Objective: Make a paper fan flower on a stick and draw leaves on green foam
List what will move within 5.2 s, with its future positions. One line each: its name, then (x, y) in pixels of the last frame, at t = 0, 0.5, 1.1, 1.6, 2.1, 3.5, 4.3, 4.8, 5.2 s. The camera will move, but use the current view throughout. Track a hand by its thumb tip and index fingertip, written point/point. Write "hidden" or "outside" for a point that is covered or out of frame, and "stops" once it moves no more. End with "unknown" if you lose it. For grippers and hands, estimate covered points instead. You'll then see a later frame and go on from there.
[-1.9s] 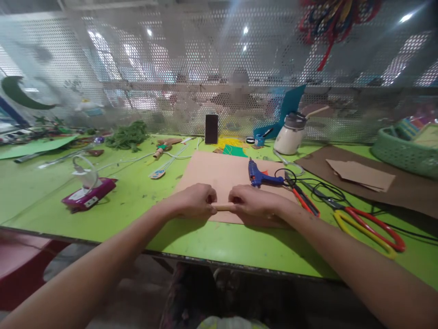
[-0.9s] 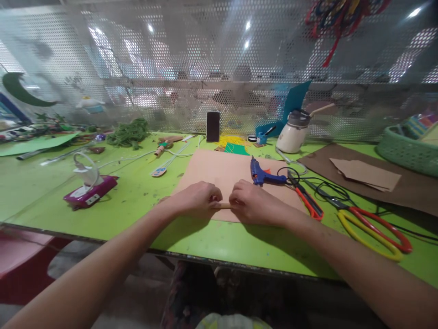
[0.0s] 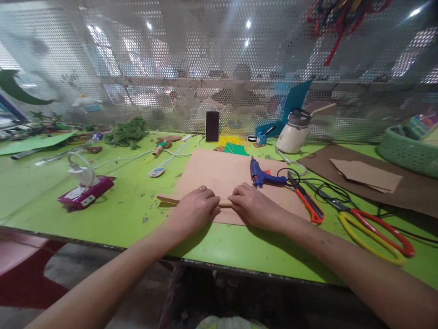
folded paper fan with rolled brown handle: (221, 203) (220, 200) (220, 198) (220, 206) (221, 202) (222, 195) (206, 184) (207, 175) (210, 167)
left hand: (218, 208)/(215, 211) (219, 200)/(216, 203) (217, 198)/(214, 203) (214, 206)/(212, 212) (216, 201)/(217, 205) (218, 192)/(216, 200) (223, 185)/(227, 187) (234, 181)/(233, 177) (235, 170)/(232, 168)
right hand: (233, 205)/(233, 209) (236, 200)/(235, 206) (235, 199)/(234, 203) (235, 209)/(238, 213) (231, 204)/(235, 209) (234, 197)/(235, 199) (236, 196)/(234, 202) (246, 195)/(237, 196) (247, 188)/(248, 185)

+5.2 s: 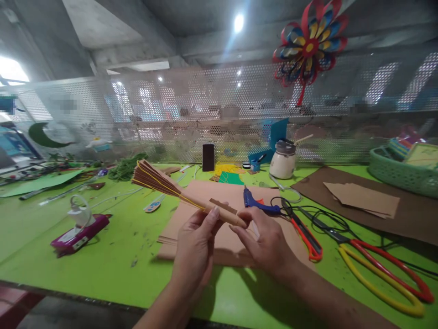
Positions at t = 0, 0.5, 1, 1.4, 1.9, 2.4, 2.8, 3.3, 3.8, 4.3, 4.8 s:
folded paper fan with rolled brown handle: (201, 206) (199, 205) (204, 201) (209, 199) (210, 197) (217, 190) (218, 192) (216, 193) (217, 195) (222, 200) (223, 199)
blue hot glue gun: (252, 202) (252, 202) (252, 202) (252, 202) (252, 202) (250, 200) (253, 204) (255, 203) (282, 203) (284, 217) (284, 215)
left hand: (221, 209)/(221, 206) (218, 209)/(216, 208) (222, 212)/(220, 212) (226, 212)/(225, 210) (228, 215)/(229, 213) (225, 196)/(226, 198) (225, 201)/(224, 202) (223, 204)/(223, 203) (223, 204)/(223, 207) (225, 207)/(229, 209) (227, 208)/(231, 208)
right hand: (237, 225)/(238, 222) (233, 229)/(233, 232) (230, 224)/(230, 222) (231, 226)/(233, 235) (228, 227)/(231, 234) (245, 208)/(247, 219) (263, 211)/(257, 208) (260, 211)/(255, 207) (272, 208)/(262, 207) (275, 221)/(268, 227) (272, 221)/(264, 223)

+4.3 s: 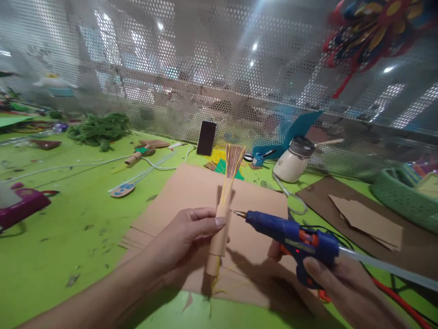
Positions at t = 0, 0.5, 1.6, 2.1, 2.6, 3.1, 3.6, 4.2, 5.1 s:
folded paper fan with rolled brown handle: (223, 207) (225, 206) (237, 217) (236, 214) (248, 226) (249, 228) (249, 232) (256, 237) (240, 217)
blue hot glue gun: (294, 238) (296, 237) (272, 244) (270, 248) (310, 255) (293, 254) (292, 250) (316, 239) (314, 240)
left hand: (228, 221)/(230, 220) (232, 223)/(235, 221) (246, 233)/(256, 230) (246, 233)/(254, 235) (257, 249)/(263, 242) (261, 256)/(267, 249) (263, 258)/(268, 251) (259, 263)/(262, 271) (248, 238)/(250, 236)
right hand: (298, 255)/(279, 254) (296, 257)/(277, 249) (248, 271)/(260, 251) (254, 267)/(261, 251) (275, 268)/(280, 241) (265, 268)/(270, 247) (263, 271)/(267, 247) (281, 254)/(287, 224) (276, 248)/(289, 240)

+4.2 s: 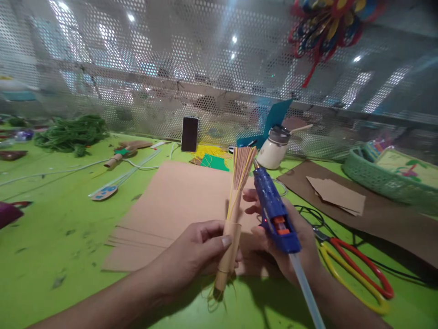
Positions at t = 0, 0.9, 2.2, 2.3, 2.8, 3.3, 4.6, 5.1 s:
folded paper fan with rolled brown handle: (233, 218) (218, 204) (221, 204) (221, 204) (205, 193) (208, 194) stops
blue hot glue gun: (274, 209) (276, 212) (255, 220) (255, 220) (264, 212) (272, 212) (275, 212) (275, 209)
left hand: (235, 239)/(239, 247) (225, 220)/(228, 219) (236, 226)/(238, 220) (235, 226)/(237, 220) (215, 207)/(220, 205) (216, 211)/(224, 207) stops
right hand: (251, 228)/(255, 202) (250, 224)/(260, 216) (233, 245)/(246, 227) (232, 244)/(245, 226) (254, 227)/(245, 229) (269, 223)/(254, 230) (271, 220)/(274, 253) (270, 218)/(270, 247)

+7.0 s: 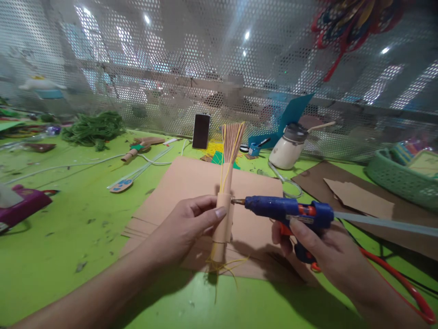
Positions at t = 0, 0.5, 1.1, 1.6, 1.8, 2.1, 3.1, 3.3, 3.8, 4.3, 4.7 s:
blue hot glue gun: (292, 213) (290, 212) (291, 212) (285, 222) (288, 218) (288, 220) (290, 222) (289, 227) (290, 223) (290, 227) (292, 234)
left hand: (233, 212)/(237, 204) (231, 211)/(237, 205) (230, 209)/(236, 205) (225, 207)/(231, 205) (226, 208)/(231, 210) (225, 208)/(231, 214) (225, 206)/(233, 207) (223, 205)/(230, 208) (225, 207)/(229, 210) (225, 206)/(226, 214) (226, 206)/(225, 216)
right hand: (287, 220)/(282, 246) (284, 220)/(277, 242) (285, 220)/(278, 242) (280, 232)/(288, 268) (281, 226)/(282, 255) (283, 229)/(287, 262) (281, 233)/(288, 265) (281, 239)/(288, 269) (283, 235)/(293, 267) (284, 241)/(286, 260) (284, 250)/(289, 270)

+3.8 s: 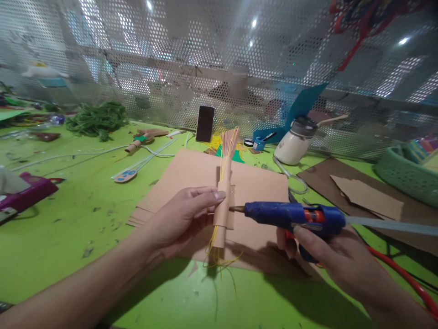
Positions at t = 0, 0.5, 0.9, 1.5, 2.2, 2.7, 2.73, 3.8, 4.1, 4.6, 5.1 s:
blue hot glue gun: (297, 218) (297, 221) (298, 228) (300, 232) (300, 231) (306, 226) (305, 225) (303, 222) (305, 228) (305, 223) (307, 208)
left hand: (230, 199)/(234, 202) (229, 198)/(231, 206) (231, 198)/(230, 208) (230, 199)/(233, 206) (230, 198)/(235, 205) (228, 198)/(231, 207) (228, 198)/(231, 207) (231, 200)/(233, 207) (230, 200)/(230, 211) (231, 201)/(226, 213) (234, 205)/(238, 211)
right hand: (290, 229)/(298, 261) (290, 235)/(291, 254) (290, 244)/(293, 264) (292, 248)/(297, 266) (293, 249)/(291, 261) (299, 242)/(297, 260) (297, 242)/(296, 260) (295, 233)/(293, 254) (300, 240)/(301, 256) (297, 235)/(299, 251) (298, 217)/(292, 233)

